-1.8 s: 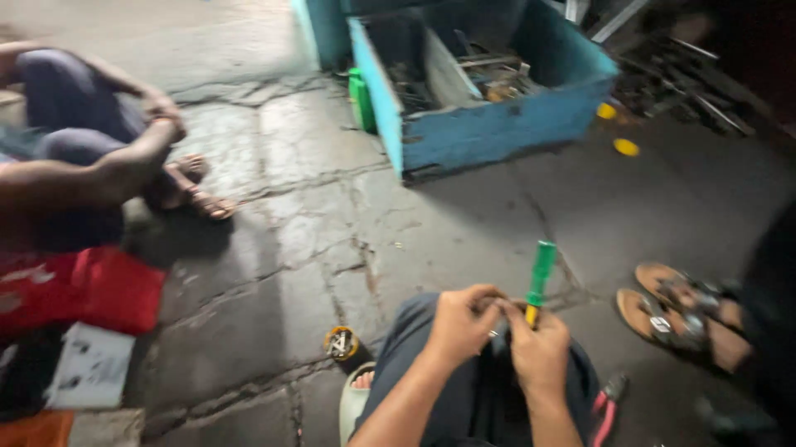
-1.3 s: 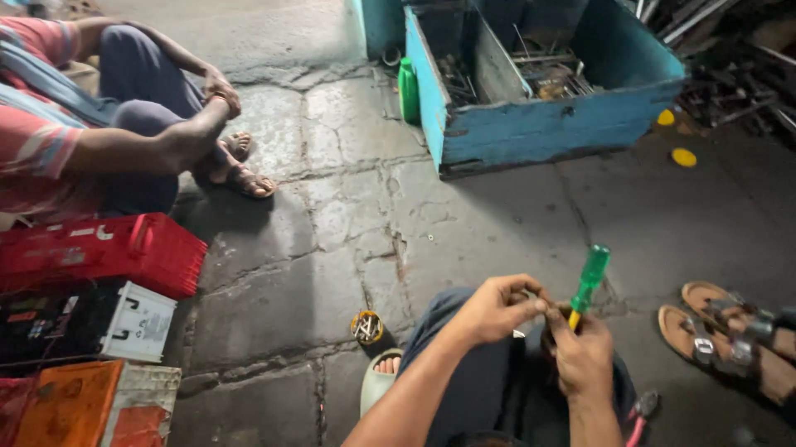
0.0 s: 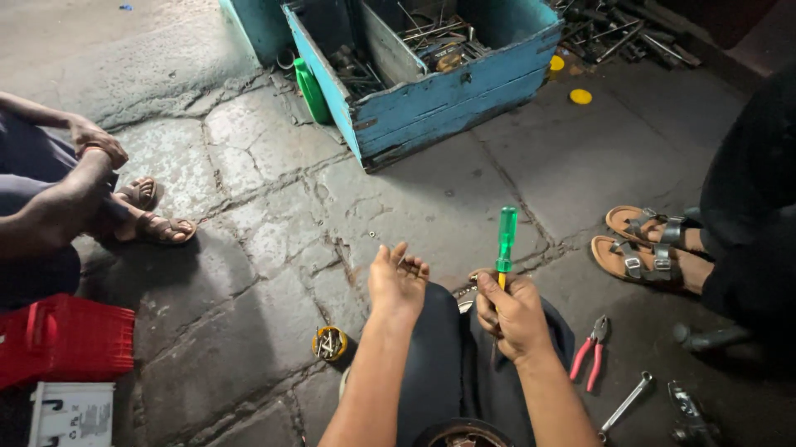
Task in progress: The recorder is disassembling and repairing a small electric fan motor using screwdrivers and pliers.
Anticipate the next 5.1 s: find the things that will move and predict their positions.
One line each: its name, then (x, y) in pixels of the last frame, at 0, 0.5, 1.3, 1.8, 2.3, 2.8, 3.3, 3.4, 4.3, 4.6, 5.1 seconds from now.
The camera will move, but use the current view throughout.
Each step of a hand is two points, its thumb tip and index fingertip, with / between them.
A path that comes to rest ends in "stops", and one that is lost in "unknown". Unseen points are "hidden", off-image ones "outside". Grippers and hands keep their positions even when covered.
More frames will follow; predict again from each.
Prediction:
left hand: (383, 248)/(404, 246) (444, 264)/(441, 253) (461, 286)/(459, 272) (460, 282)/(454, 263) (462, 282)/(460, 276) (463, 285)/(461, 278) stops

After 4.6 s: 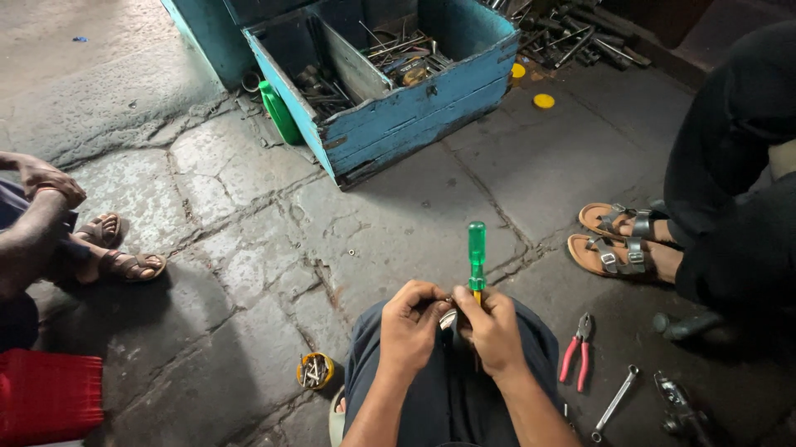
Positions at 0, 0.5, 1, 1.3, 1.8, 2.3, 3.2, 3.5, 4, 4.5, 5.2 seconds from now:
green-handled screwdriver with yellow shaft: (476, 294) (475, 294) (492, 295) (590, 314) (547, 354) (594, 399) outside outside outside (588, 415) (638, 375)
round grey motor housing: (455, 444) (455, 444) (455, 444) (455, 444) (455, 446) outside outside outside outside (492, 417) (432, 400)
small metal screw: (449, 299) (449, 301) (471, 299) (559, 301) hidden hidden hidden hidden hidden hidden hidden
left hand: (447, 304)/(443, 298) (447, 305)/(445, 299) (426, 294)/(425, 276) (404, 292)/(408, 280) (383, 324)/(386, 316) outside (416, 419)/(420, 421) (420, 430)/(418, 424) (418, 426)/(419, 419) (446, 422)/(439, 387) (410, 359)/(423, 362)
right hand: (462, 291)/(459, 305) (459, 294)/(457, 304) (482, 291)/(475, 302) (565, 308)/(560, 314) (537, 347)/(539, 356) (588, 387)/(587, 385) outside outside outside (550, 394)/(548, 392) (675, 369)/(690, 340)

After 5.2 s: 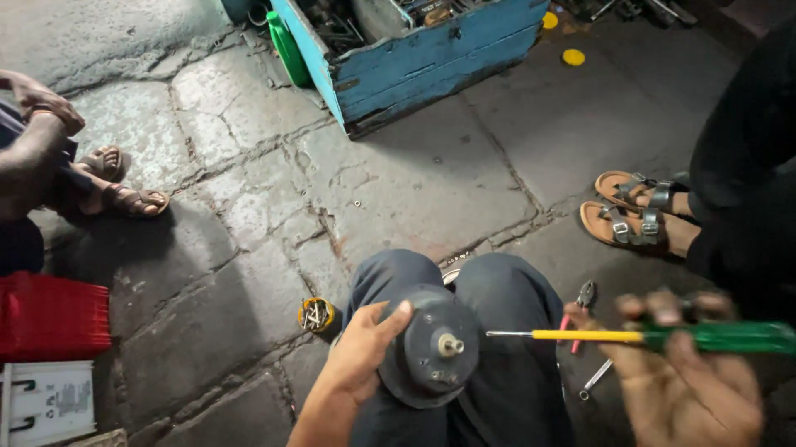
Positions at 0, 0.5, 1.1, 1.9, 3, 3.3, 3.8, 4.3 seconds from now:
green-handled screwdriver with yellow shaft: (641, 337) (559, 337) (543, 335) (553, 355) (603, 398) (615, 383) (596, 390) (593, 392)
round grey motor housing: (427, 345) (414, 348) (409, 350) (425, 351) (430, 343) (435, 354) (433, 345) (436, 346)
left hand: (408, 305)/(421, 310) (403, 308)/(406, 289) (406, 310)/(408, 291) (444, 355)/(436, 318) (441, 351)/(438, 317) (449, 359)/(447, 328) (449, 350)/(447, 320) (448, 351)/(447, 327)
right hand: (681, 333)/(702, 306) (567, 334)/(609, 310) (546, 328)/(583, 307) (530, 333)/(577, 328) (627, 406)/(620, 401) (630, 385)/(604, 381) outside/(607, 388) (610, 401)/(569, 366)

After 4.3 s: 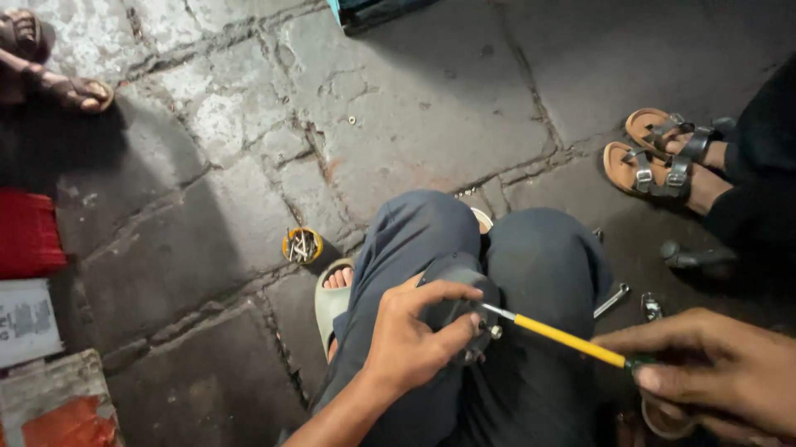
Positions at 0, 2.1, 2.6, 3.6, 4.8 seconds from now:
green-handled screwdriver with yellow shaft: (622, 363) (583, 301) (605, 314) (610, 265) (600, 243)
round grey motor housing: (460, 310) (466, 317) (471, 298) (467, 270) (465, 264)
left hand: (474, 317)/(474, 289) (475, 313)/(479, 289) (482, 287)/(484, 265) (486, 246)/(491, 224) (483, 246)/(488, 222)
right hand: (641, 374)/(599, 332) (627, 293)/(609, 261) (629, 321)/(609, 301) (659, 281)/(615, 252) (668, 264)/(617, 238)

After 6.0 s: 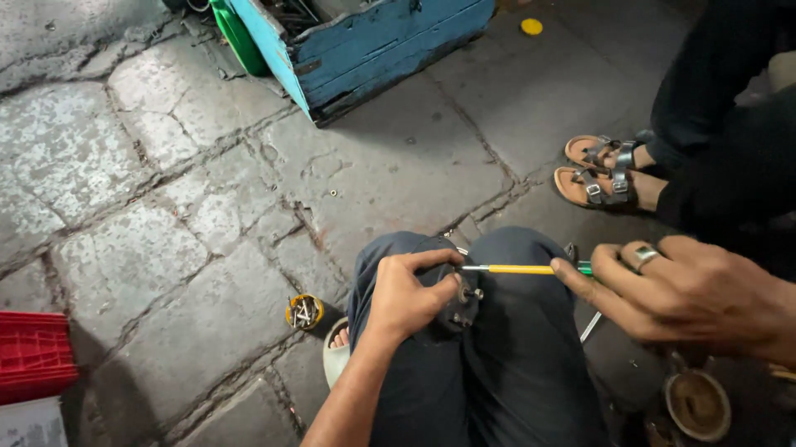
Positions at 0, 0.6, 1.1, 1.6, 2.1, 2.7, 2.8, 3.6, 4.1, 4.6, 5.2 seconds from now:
green-handled screwdriver with yellow shaft: (566, 269) (565, 274) (580, 286) (583, 291) (587, 296) (593, 291) (594, 292) (593, 300) (583, 263) (582, 280) (572, 260)
right hand: (589, 314)/(565, 283) (618, 305)/(567, 275) (589, 312)/(588, 293) (596, 307)/(606, 296) (593, 323)/(583, 284) (603, 297)/(612, 302) (606, 294)/(612, 300) (608, 310)/(590, 314) (641, 233)/(624, 209) (676, 254)/(684, 240) (643, 246)/(676, 217)

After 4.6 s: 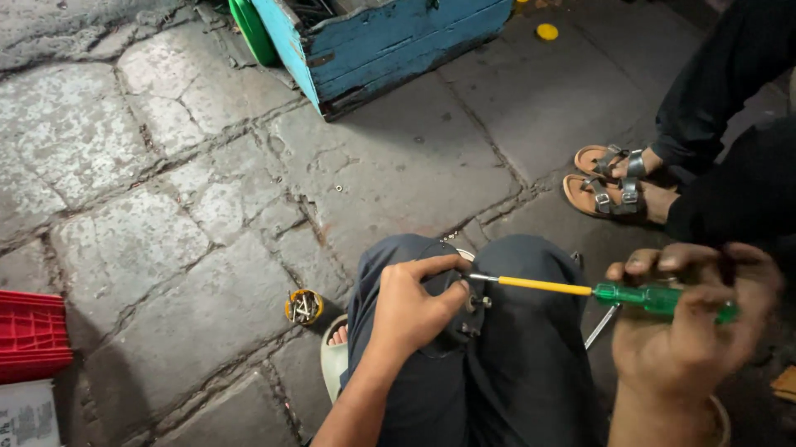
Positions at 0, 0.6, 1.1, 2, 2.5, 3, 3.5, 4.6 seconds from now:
green-handled screwdriver with yellow shaft: (595, 292) (586, 271) (591, 270) (589, 272) (593, 270) (596, 266) (592, 275) (595, 269)
right hand: (694, 270)/(702, 257) (661, 261)/(697, 233) (670, 266)/(701, 250) (671, 270)/(707, 252) (677, 266)/(709, 248) (683, 267)/(714, 245) (674, 276)/(698, 263) (677, 271)/(697, 258)

